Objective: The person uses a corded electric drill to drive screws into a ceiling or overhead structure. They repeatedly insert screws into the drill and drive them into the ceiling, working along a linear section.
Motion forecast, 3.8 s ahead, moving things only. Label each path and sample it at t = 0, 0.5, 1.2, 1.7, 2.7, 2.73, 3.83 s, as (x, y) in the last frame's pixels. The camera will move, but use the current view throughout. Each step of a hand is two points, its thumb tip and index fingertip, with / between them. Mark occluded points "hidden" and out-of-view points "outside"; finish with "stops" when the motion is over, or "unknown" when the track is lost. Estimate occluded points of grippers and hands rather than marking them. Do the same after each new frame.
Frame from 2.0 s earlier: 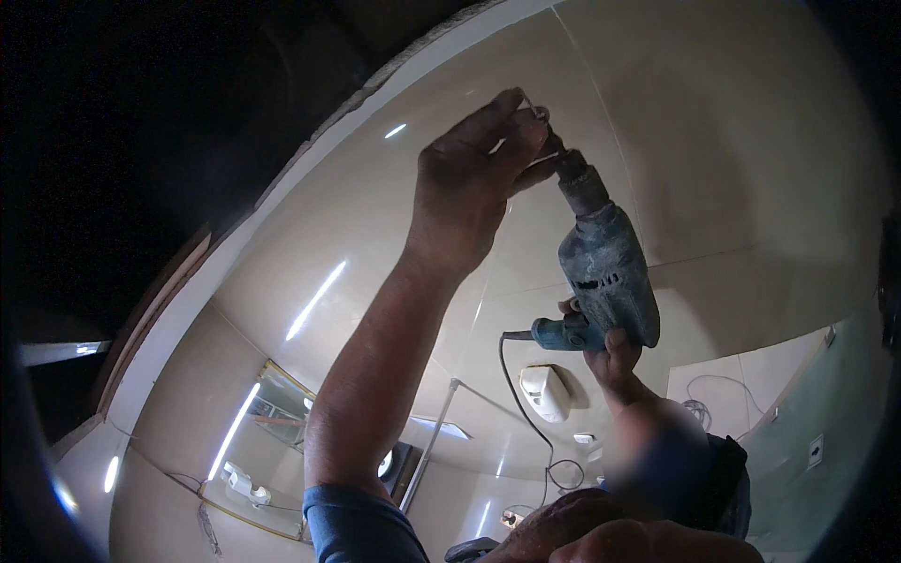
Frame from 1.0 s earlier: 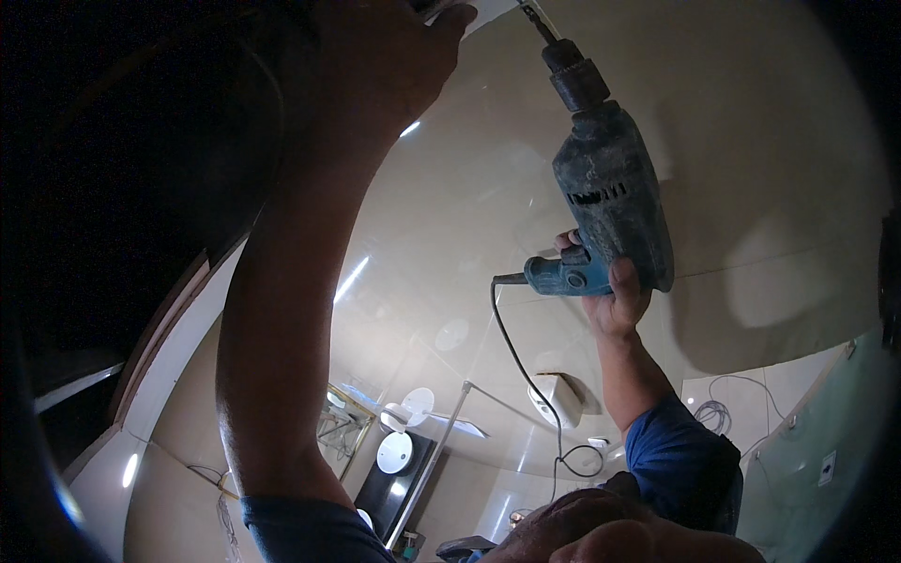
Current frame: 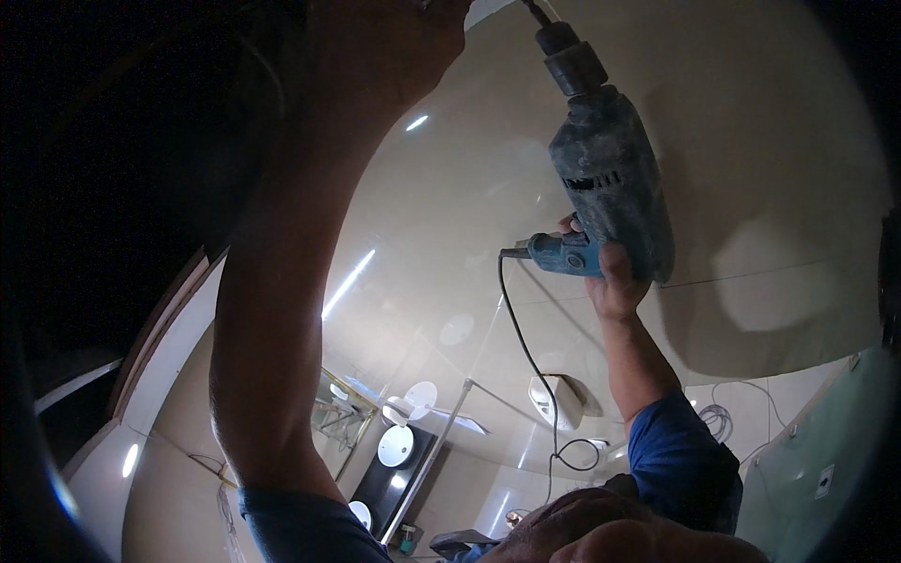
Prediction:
teal corded electric drill: (608, 180) (606, 173) (607, 165) (607, 157) (581, 277) (578, 281) (523, 314)
left hand: outside outside outside/(410, 6) outside/(431, 12) (406, 316)/(385, 278) (408, 359)/(389, 323) outside
right hand: (599, 252)/(596, 207) (593, 244)/(594, 201) (593, 236)/(593, 199) (595, 229)/(609, 183) (592, 334)/(586, 284) (592, 336)/(583, 285) (538, 324)/(510, 286)

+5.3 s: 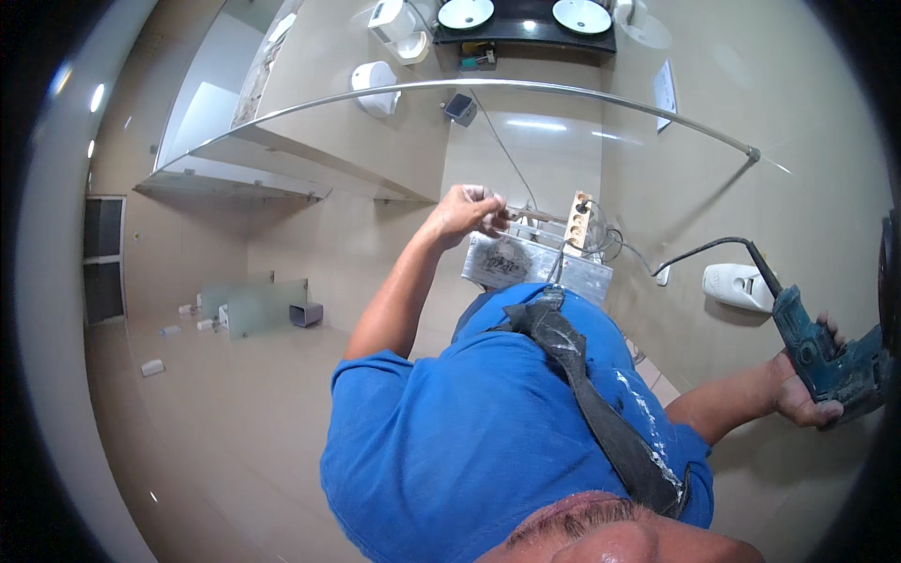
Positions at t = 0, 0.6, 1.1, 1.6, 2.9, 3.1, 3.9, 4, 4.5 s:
teal corded electric drill: (852, 370) (856, 346) (783, 303) (798, 356) (817, 446) (820, 456) stops
left hand: (503, 201)/(503, 210) (498, 170)/(506, 162) unknown
right hand: (833, 409)/(861, 355) (841, 387)/(856, 323) (753, 341)/(784, 303) (751, 382)/(800, 366) (791, 428)/(819, 432) (801, 430)/(823, 437) (804, 421)/(829, 432) (805, 420)/(830, 430) (808, 420)/(831, 421)

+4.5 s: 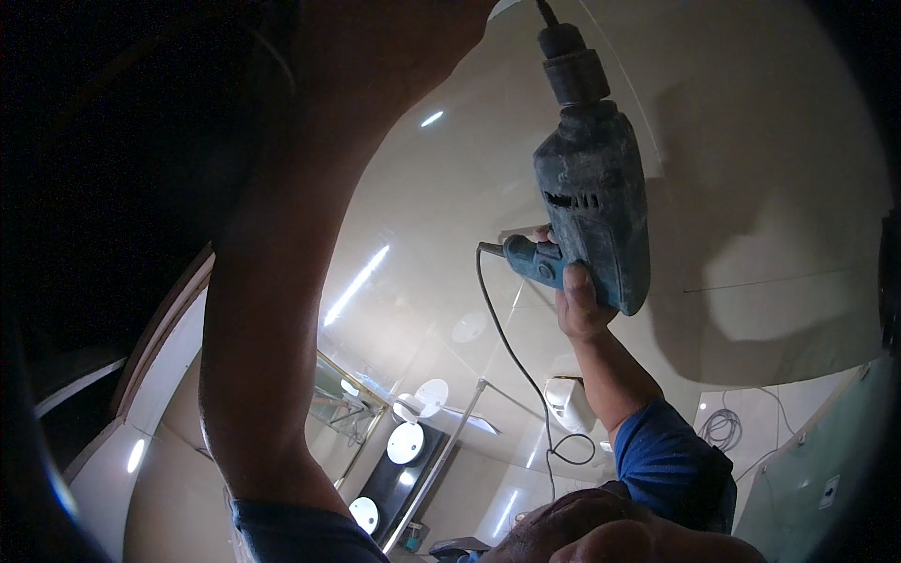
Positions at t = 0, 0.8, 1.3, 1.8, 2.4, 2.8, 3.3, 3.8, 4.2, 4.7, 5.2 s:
teal corded electric drill: (593, 198) (578, 176) (577, 170) (578, 167) (579, 165) (578, 162) (582, 160) (582, 155) (584, 157) (600, 214) (599, 232)
right hand: (561, 273)/(553, 229) (552, 245)/(557, 206) (552, 239)/(560, 198) (554, 236)/(563, 197) (558, 233)/(565, 197) (561, 231)/(567, 195) (562, 232)/(574, 193) (555, 234)/(591, 178) (565, 229)/(580, 188) (572, 272)/(592, 225) (575, 299)/(596, 244)

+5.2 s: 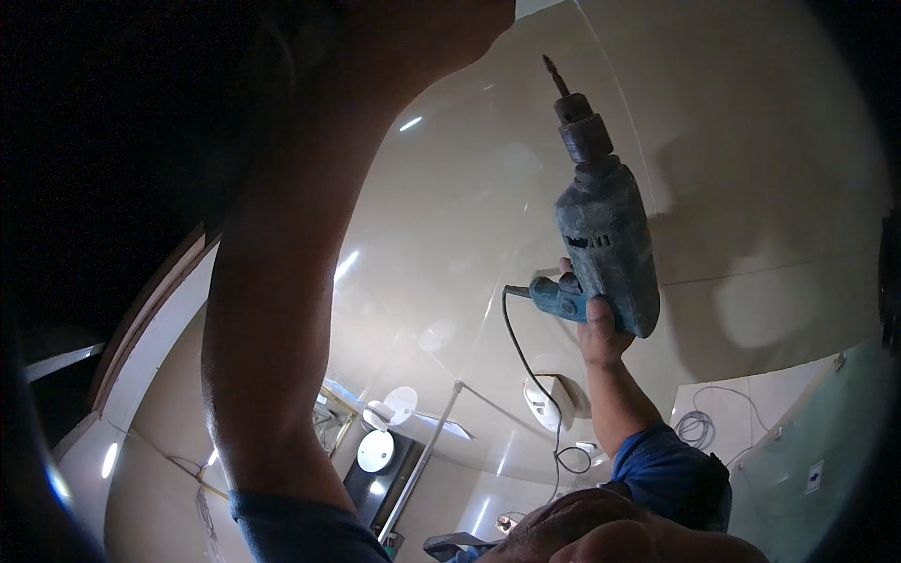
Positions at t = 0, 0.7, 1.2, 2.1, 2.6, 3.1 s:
teal corded electric drill: (607, 241) (570, 280) (506, 314) (465, 344) (466, 352) (423, 406)
left hand: outside (380, 405)/(352, 370) outside outside outside outside
right hand: (584, 304)/(601, 252) (617, 338)/(560, 276) (556, 306)/(485, 295) (492, 327)/(449, 335) (480, 338)/(451, 340) (462, 407)/(429, 412)

